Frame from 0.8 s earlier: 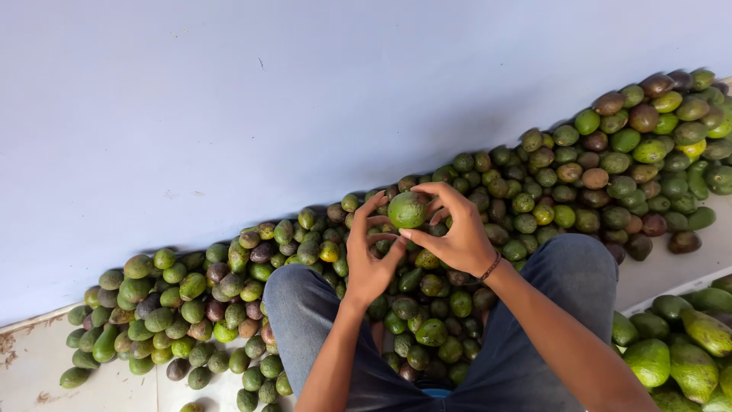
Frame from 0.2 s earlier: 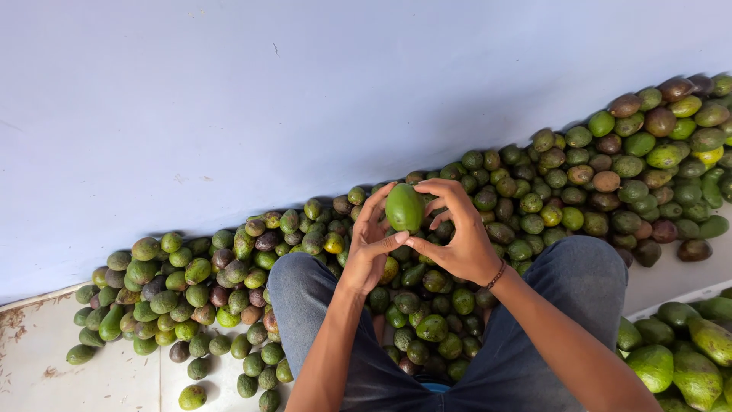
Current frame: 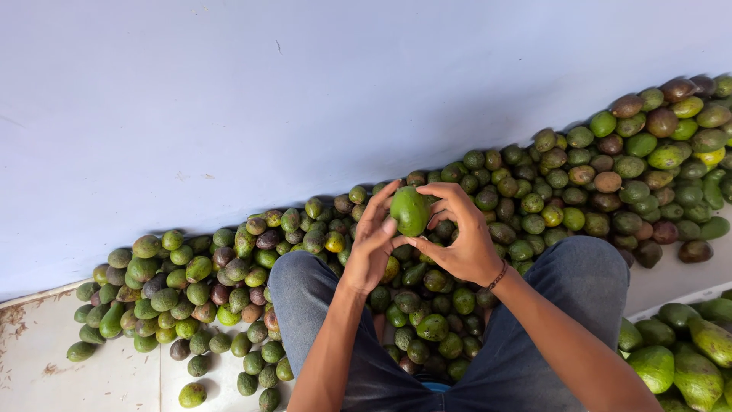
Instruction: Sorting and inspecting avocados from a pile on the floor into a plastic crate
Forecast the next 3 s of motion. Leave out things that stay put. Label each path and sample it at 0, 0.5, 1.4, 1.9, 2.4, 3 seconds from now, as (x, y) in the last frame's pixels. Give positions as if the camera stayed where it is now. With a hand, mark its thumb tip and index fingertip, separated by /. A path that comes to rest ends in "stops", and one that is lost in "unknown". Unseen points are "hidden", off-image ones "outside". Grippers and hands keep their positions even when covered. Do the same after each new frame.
green avocado: (409, 211) (415, 223) (413, 208) (425, 224) (416, 209) (415, 211)
left hand: (394, 220)/(396, 181) (402, 225)/(401, 205) (392, 214)/(389, 197) (407, 221)/(412, 193) (393, 212)/(404, 188) (393, 219)/(399, 192)
right hand: (412, 235)/(420, 189) (406, 239)/(408, 200) (418, 226)/(422, 184) (435, 202)/(439, 233) (422, 219)/(415, 192) (415, 232)/(411, 189)

